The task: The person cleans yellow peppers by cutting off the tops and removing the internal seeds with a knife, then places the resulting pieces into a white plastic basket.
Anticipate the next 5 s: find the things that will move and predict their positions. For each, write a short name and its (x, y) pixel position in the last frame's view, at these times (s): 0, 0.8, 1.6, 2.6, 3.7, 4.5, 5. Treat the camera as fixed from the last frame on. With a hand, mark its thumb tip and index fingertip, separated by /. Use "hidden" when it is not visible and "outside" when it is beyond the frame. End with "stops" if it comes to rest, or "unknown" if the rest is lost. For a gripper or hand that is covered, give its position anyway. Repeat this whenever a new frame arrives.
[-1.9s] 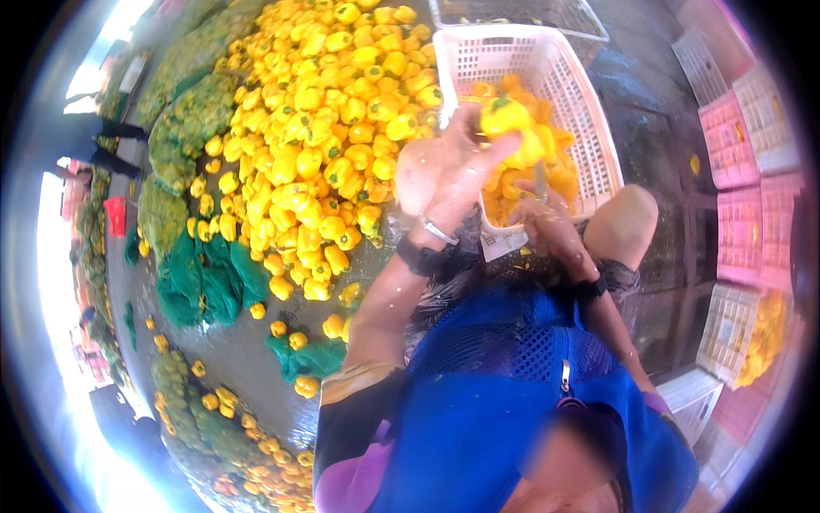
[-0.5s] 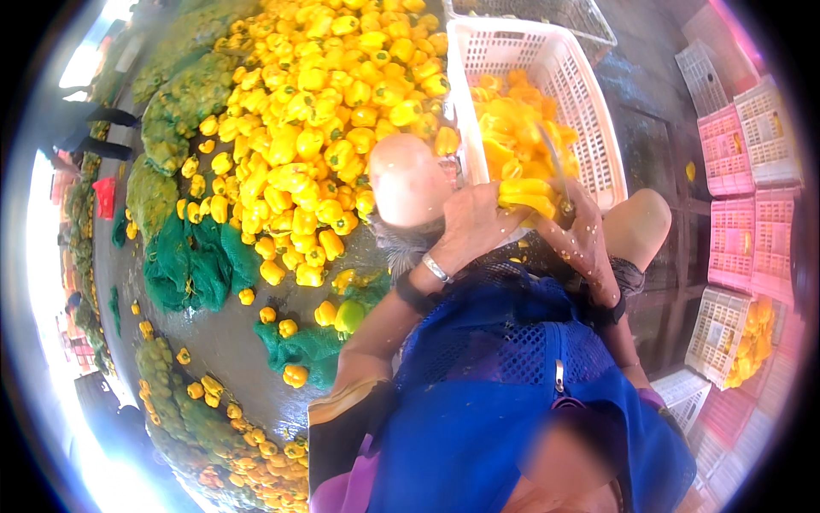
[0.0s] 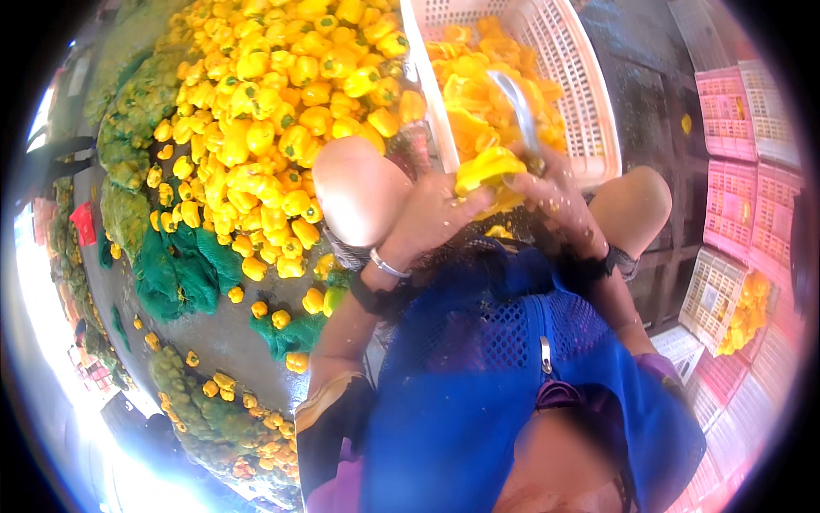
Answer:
curved metal knife: (523, 118) (527, 117) (532, 117) (561, 104) (551, 111) (478, 78) (502, 117)
yellow bell pepper: (491, 173) (495, 161) (509, 163) (544, 52) hidden hidden hidden
yellow bell pepper: hidden hidden hidden hidden (344, 65) (385, 32) (471, 84)
left hand: (492, 194)/(491, 189) (496, 173)/(477, 174) (519, 174)/(507, 181) (541, 70)/(515, 58) (358, 66)/(327, 80) (400, 52)/(362, 27) (493, 123)/(443, 61)
right hand: (515, 181)/(509, 161) (511, 170)/(511, 142) (531, 158)/(511, 162) (532, 126)/(530, 127) (526, 133)/(524, 133) (476, 124)/(475, 97) (484, 137)/(490, 101)

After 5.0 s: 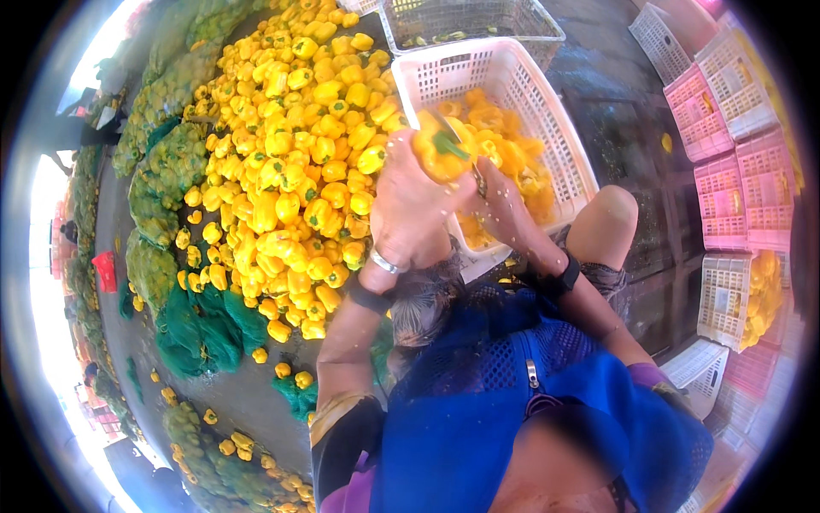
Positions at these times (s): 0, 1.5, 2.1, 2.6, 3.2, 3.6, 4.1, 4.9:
curved metal knife: (475, 172) (508, 161) (524, 152) (555, 147) (520, 138) (532, 126) (540, 141) (490, 157)
yellow bell pepper: (443, 149) (481, 179) (495, 188) (518, 174) hidden hidden hidden hidden
left hand: (464, 175)/(422, 135) (491, 184)/(483, 172) (493, 200)/(494, 202) (411, 140)/(409, 144) (484, 201)/(479, 194) (491, 186)/(472, 172) (387, 90)/(369, 79) (385, 151)/(366, 139)
right hand: (464, 190)/(465, 161) (503, 207)/(501, 166) (511, 199)/(506, 176) (532, 182)/(527, 176) (505, 178)/(500, 181) (519, 164)/(514, 165) (516, 164)/(513, 160) (481, 182)/(481, 174)

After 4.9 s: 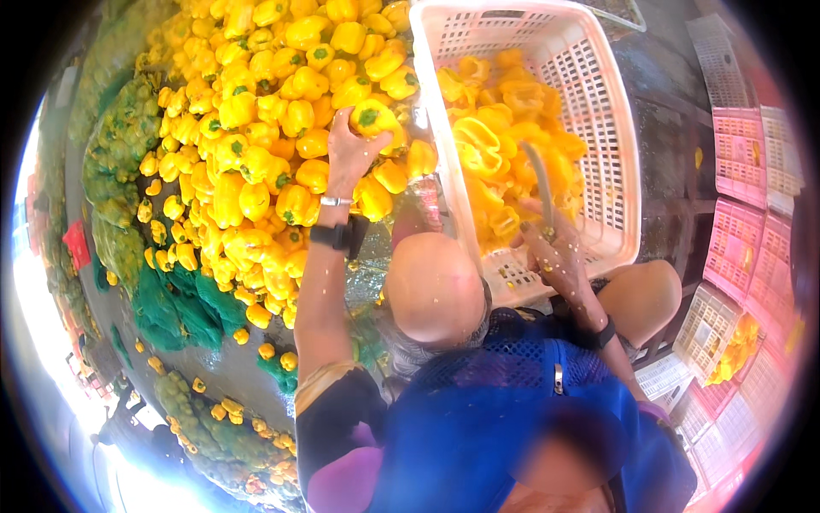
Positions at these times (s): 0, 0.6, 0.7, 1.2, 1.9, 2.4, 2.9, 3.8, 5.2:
curved metal knife: (542, 189) (532, 215) (539, 221) (561, 246) (664, 268) (675, 254) (626, 199) (583, 186) (521, 251)
yellow bell pepper: (373, 121) (491, 199) (514, 218) (531, 235) (570, 256) (587, 267) (572, 199) hidden hidden
yellow bell pepper: hidden hidden hidden hidden hidden hidden hidden (347, 156) (488, 281)
left hand: (388, 132)/(360, 110) (509, 235)/(467, 175) (525, 257)/(493, 201) (552, 269)/(535, 215) (551, 276)/(537, 251) (568, 285)/(555, 264) (557, 38)/outside (368, 170)/(348, 169) (504, 292)/(482, 274)
right hand: (525, 227)/(524, 205) (519, 275)/(530, 232) (526, 281)/(533, 241) (550, 282)/(537, 273) (595, 294)/(611, 254) (622, 278)/(612, 262) (605, 215)/(590, 210) (558, 219)/(556, 201) (514, 306)/(520, 263)

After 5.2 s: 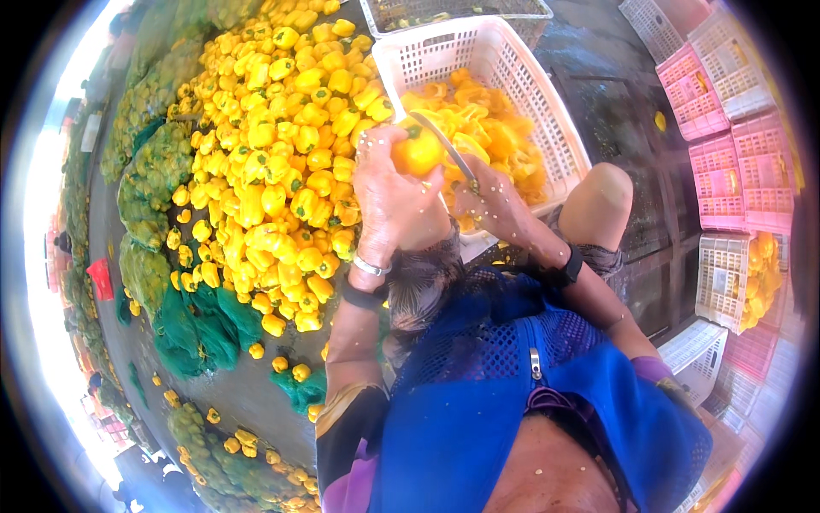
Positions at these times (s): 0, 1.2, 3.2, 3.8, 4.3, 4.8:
curved metal knife: (448, 147) (531, 151) (515, 131) (492, 136) (440, 138) (486, 164)
yellow bell pepper: (416, 149) (498, 184) hidden hidden hidden hidden
yellow bell pepper: hidden hidden (413, 168) (382, 156) (393, 126) (443, 139)
left hand: (437, 166)/(406, 136) (503, 193)/(492, 192) (413, 176)/(408, 156) (389, 154)/(383, 152) (393, 128)/(375, 107) (481, 158)/(430, 131)
right hand: (458, 193)/(454, 161) (509, 199)/(507, 163) (495, 155)/(497, 152) (479, 162)/(479, 151) (450, 175)/(440, 137) (481, 188)/(481, 153)

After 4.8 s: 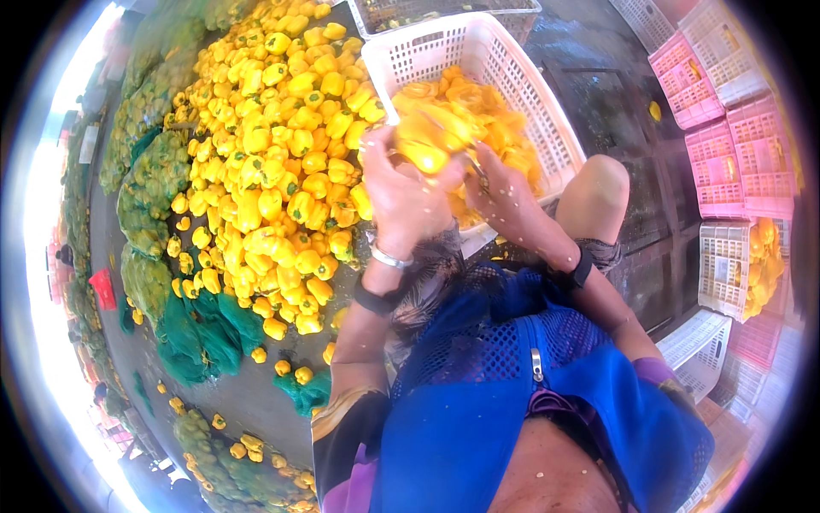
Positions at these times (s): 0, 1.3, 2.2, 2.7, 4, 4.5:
curved metal knife: (473, 159) hidden (508, 152) (501, 128) (452, 134) (403, 77)
yellow bell pepper: (429, 136) (500, 162) (515, 204) (445, 155) hidden hidden
yellow bell pepper: hidden hidden hidden hidden (285, 145) (339, 98)
left hand: (465, 152)/(413, 128) (493, 166)/(476, 149) (492, 211)/(472, 226) outside/(389, 7) (275, 159)/(277, 159) (323, 115)/(321, 95)
right hand: (469, 183)/(467, 148) (499, 182)/(496, 179) (510, 201)/(493, 188) (510, 133)/(497, 143) (447, 165)/(446, 154) (386, 104)/(388, 94)

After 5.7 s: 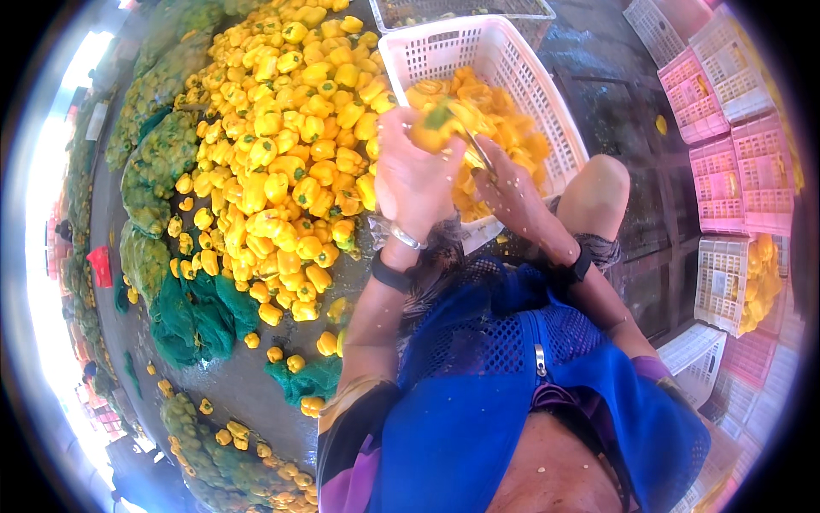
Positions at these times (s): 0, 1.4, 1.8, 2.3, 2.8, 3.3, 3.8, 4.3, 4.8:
curved metal knife: (478, 151) (526, 129) (526, 112) (539, 108) (536, 115) (519, 124) (487, 130) (447, 111) hidden
yellow bell pepper: (436, 124) (504, 149) (515, 156) (520, 138) (472, 149) (472, 149) (472, 149) hidden hidden
yellow bell pepper: hidden hidden hidden hidden hidden (385, 152) (376, 125) (410, 108) (472, 141)
left hand: (460, 142)/(423, 120) (497, 168)/(475, 165) (500, 171)/(485, 176) (436, 89)/(417, 96) (374, 80)/(356, 85) (393, 161)/(373, 151) (375, 129)/(373, 125) (404, 109)/(408, 98) (463, 149)/(456, 122)
right hand: (478, 175)/(479, 139) (493, 164)/(498, 126) (509, 160)/(503, 140) (522, 129)/(518, 132) (518, 134)/(514, 131) (501, 147)/(500, 145) (481, 155)/(478, 140) (458, 147)/(452, 106) (483, 166)/(482, 141)

